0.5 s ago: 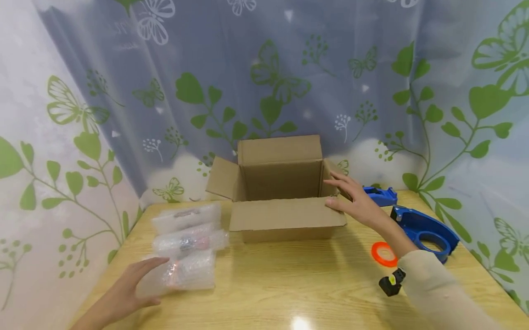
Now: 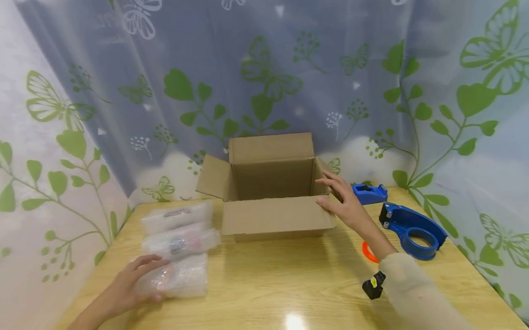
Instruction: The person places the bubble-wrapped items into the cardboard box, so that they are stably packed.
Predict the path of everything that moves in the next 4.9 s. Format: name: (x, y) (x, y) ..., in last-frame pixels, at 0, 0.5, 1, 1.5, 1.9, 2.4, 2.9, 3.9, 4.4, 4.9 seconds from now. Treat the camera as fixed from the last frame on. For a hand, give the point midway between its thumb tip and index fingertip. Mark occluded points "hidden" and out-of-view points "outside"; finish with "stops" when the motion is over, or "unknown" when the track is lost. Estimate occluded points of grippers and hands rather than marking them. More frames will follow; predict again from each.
wide bubble-wrapped item with orange band: (169, 277) (170, 278) (171, 279) (162, 256) (152, 224) (160, 180) (205, 165) (275, 183) (279, 186) (277, 194)
left hand: (173, 274) (173, 279) (174, 277) (161, 254) (151, 223) (158, 184) (202, 167) (272, 181) (275, 184) (274, 187)

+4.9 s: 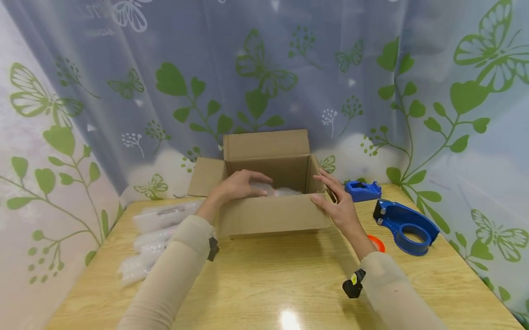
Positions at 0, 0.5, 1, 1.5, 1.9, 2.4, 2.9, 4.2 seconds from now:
left hand: (269, 185) (269, 177) (263, 173) (226, 161) (199, 165) (171, 186) (164, 216) (174, 241)

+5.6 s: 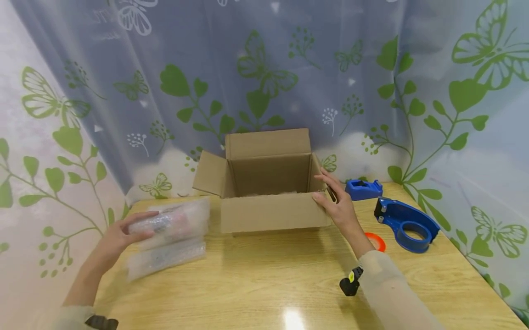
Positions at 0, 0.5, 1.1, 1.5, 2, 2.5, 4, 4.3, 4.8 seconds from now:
bubble-wrapped pink and dark item: (168, 221) (150, 210) (141, 188) (159, 168) (212, 158) (248, 160) (272, 170) (273, 175) (272, 182)
left hand: (162, 219) (144, 210) (135, 190) (150, 172) (200, 159) (238, 159) (262, 166) (263, 171) (265, 176)

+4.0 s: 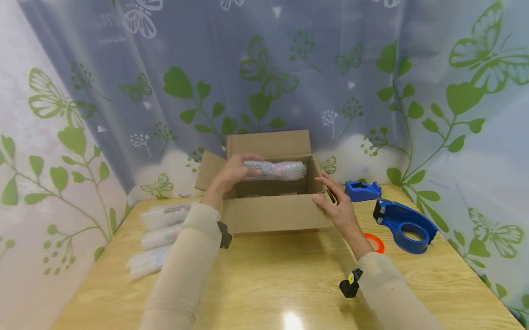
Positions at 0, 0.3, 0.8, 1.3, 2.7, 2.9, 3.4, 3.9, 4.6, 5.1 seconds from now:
bubble-wrapped pink and dark item: (274, 171) (274, 175) (273, 183) (268, 190) stops
bubble-wrapped pale blue item: (152, 261) (152, 261) (152, 261) (152, 261) (152, 261) (152, 261) (152, 261) (152, 261) (177, 250) (183, 254)
left hand: (263, 167) (264, 172) (266, 177) (266, 174) (201, 168) (185, 177) (170, 205) (165, 227) (175, 251) (178, 258)

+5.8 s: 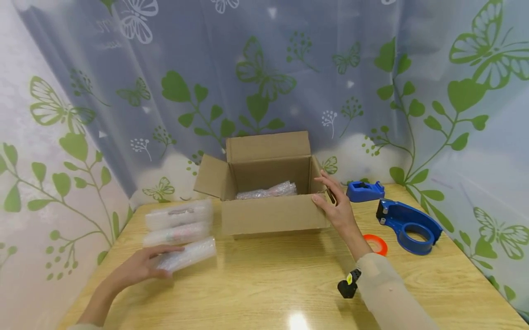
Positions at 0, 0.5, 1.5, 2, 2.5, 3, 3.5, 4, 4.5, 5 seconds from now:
bubble-wrapped pale blue item: (181, 257) (176, 242) (189, 209) (217, 186) (252, 175) (268, 176) (274, 183) (279, 191) hidden hidden
left hand: (183, 256) (177, 242) (186, 208) (214, 189) (247, 179) (262, 180) (268, 184) stops

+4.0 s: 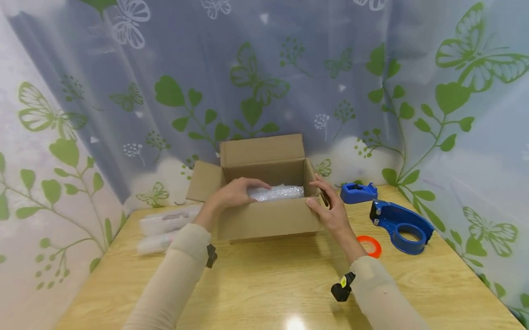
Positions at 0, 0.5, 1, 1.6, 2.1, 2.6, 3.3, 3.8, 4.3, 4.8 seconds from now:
bubble-wrapped pale pink item: (155, 244) (155, 244) (155, 244) (155, 244) (155, 244) (155, 244) (165, 242) (165, 242) (169, 246) (170, 251)
left hand: (265, 193) (263, 193) (265, 190) (232, 173) (183, 177) (173, 204) (182, 231) (182, 235) (184, 237) (185, 240)

